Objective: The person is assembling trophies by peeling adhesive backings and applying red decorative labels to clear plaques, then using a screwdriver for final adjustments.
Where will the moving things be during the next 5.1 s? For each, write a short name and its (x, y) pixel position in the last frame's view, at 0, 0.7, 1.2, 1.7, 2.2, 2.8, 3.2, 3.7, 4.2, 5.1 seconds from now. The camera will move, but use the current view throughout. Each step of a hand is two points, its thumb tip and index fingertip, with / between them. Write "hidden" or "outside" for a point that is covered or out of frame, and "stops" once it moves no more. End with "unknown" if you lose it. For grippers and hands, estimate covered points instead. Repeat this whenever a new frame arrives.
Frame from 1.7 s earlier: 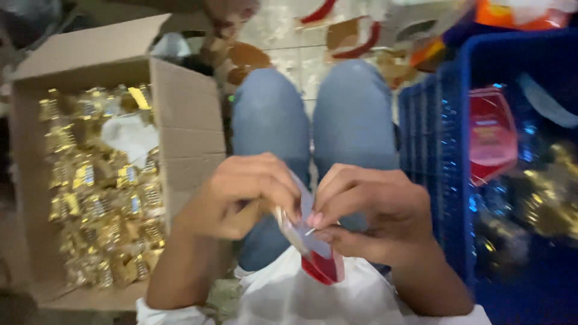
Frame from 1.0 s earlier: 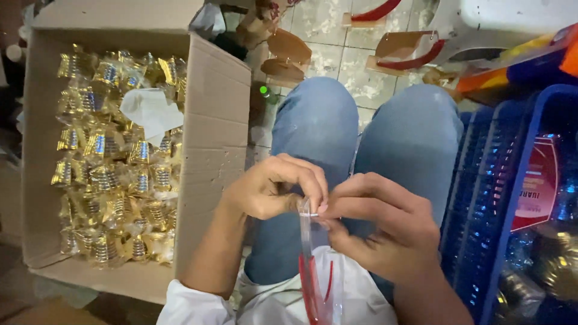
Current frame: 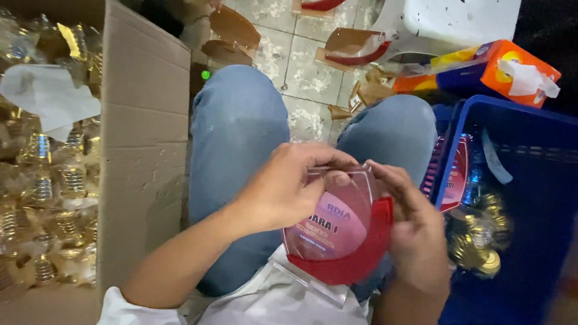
red and white acrylic trophy plaque: (334, 226) (351, 210) (348, 213) (347, 224) (365, 292) (347, 306) (367, 273) (334, 234) (325, 217) (322, 216)
small metal screw: hidden hidden hidden hidden hidden (444, 258) (397, 212) (360, 177) (342, 157) (339, 157)
left hand: (343, 177)/(359, 169) (316, 223)/(298, 178) (311, 239)/(303, 221) (310, 240)/(304, 219) (309, 293)/(316, 279) (312, 279)/(340, 283) (333, 269)/(344, 214) (327, 230)/(324, 217) (316, 212)/(306, 161) (312, 206)/(308, 181)
right hand: (397, 210)/(370, 167) (396, 183)/(409, 149) (393, 185)/(404, 152) (407, 206)/(399, 164) (488, 301)/(507, 291) (436, 275)/(403, 259) (405, 222)/(386, 211) (356, 186)/(350, 159) (342, 162)/(331, 150) (339, 165)/(330, 152)

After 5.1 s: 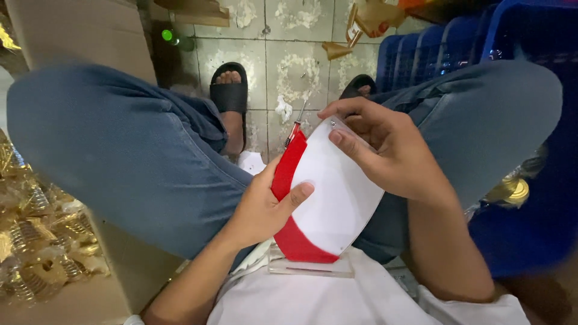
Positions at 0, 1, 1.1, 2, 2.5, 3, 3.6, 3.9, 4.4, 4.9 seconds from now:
red and white acrylic trophy plaque: (323, 194) (324, 197) (324, 198) (330, 196) (329, 195) (323, 192) (327, 184) (330, 184) (323, 195) (326, 210)
left hand: (310, 184)/(305, 151) (314, 184)/(309, 159) (313, 184)/(308, 155) (319, 182)/(301, 127) (322, 183)/(304, 130) (297, 181)/(281, 129) (288, 243)/(291, 234) (288, 242)/(286, 240) (291, 248)/(290, 242) (302, 252)/(288, 254)
right hand: (334, 135)/(322, 119) (337, 123)/(320, 120) (335, 123)/(322, 121) (341, 130)/(325, 118) (343, 128)/(325, 118) (341, 127)/(349, 148) (356, 116)/(376, 138) (359, 112)/(376, 138) (343, 127)/(337, 133) (346, 143)/(329, 131)

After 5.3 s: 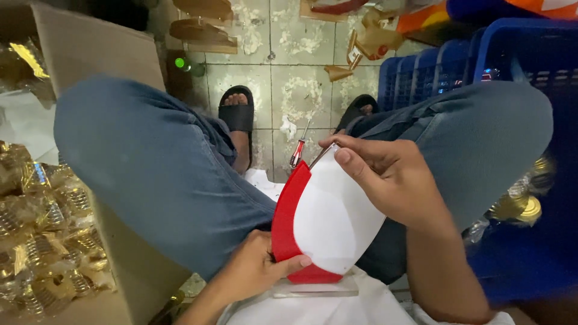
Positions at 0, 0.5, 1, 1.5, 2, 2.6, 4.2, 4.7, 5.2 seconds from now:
red and white acrylic trophy plaque: (325, 218) (326, 215) (326, 215) (327, 220) (312, 202) (305, 162) (209, 77) (189, 82) (255, 103)
stars-and-stripes screwdriver: (299, 149) (299, 149) (299, 149) (299, 149) (299, 149) (299, 149) (299, 149) (302, 153) (347, 64)
left hand: (309, 258)/(294, 260) (309, 255)/(298, 257) (306, 254)/(295, 259) (300, 250)/(290, 256) (277, 226)/(259, 185) (265, 188)/(258, 148) (205, 140)/(174, 115) (196, 146)/(160, 123) (229, 148)/(215, 131)
right hand: (340, 155)/(324, 146) (340, 150)/(323, 151) (341, 147)/(323, 145) (343, 147)/(321, 143) (329, 121)/(315, 115) (330, 29)/(320, 40) unknown

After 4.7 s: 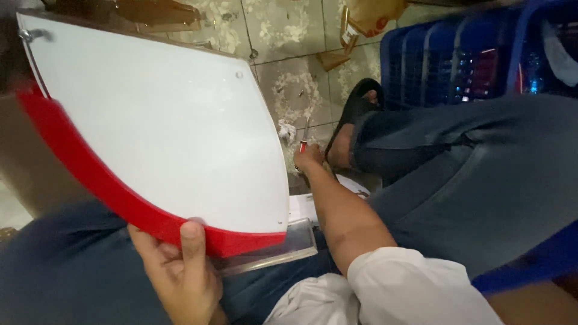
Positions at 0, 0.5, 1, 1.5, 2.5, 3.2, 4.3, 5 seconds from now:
red and white acrylic trophy plaque: (163, 144) (247, 151) (373, 237) (396, 238) (398, 232) (398, 236) (368, 250) (367, 253)
stars-and-stripes screwdriver: (304, 146) (344, 63) outside outside outside outside (529, 248) (546, 222)
small metal screw: (33, 35) (190, 30) (403, 138) (434, 152) (473, 188) (464, 190) (405, 203) (394, 185)
left hand: (189, 226)/(141, 199) (228, 214)/(208, 188) (330, 271)/(311, 231) (364, 269)/(339, 232) (364, 265)/(337, 232) (366, 268)/(337, 236) (346, 290)/(320, 268) (346, 295)/(321, 269)
right hand: (298, 149)/(311, 150) (343, 67)/(344, 68) outside outside outside outside (551, 279)/(523, 227) (536, 239)/(564, 188)

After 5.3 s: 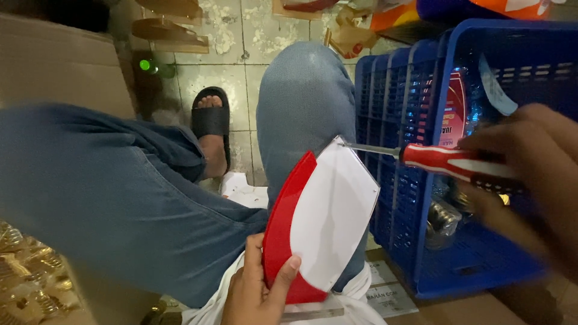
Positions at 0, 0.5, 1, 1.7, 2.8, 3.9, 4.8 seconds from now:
stars-and-stripes screwdriver: (443, 160) (446, 166) (429, 172) (434, 162) (444, 161) (465, 165) (478, 170)
small metal screw: (341, 144) (341, 145) (340, 145) (338, 143) (341, 144) (345, 147) (356, 151)
right hand: (461, 195)/(465, 144) (457, 191)/(468, 148) (435, 195)/(435, 165) (451, 187)/(434, 147) (441, 172)/(445, 160) (463, 197)/(468, 140) (483, 185)/(478, 165)

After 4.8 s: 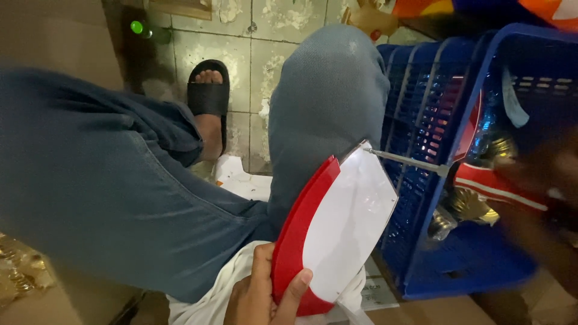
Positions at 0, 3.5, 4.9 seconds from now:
stars-and-stripes screwdriver: (492, 185) (474, 194) (411, 173)
small metal screw: (366, 149) (377, 147) (384, 158)
left hand: (306, 262)/(279, 247) (308, 257)/(269, 206) (309, 260)/(268, 197)
right hand: (495, 201)/(492, 179) (473, 221)/(489, 190) (438, 210)/(481, 228)

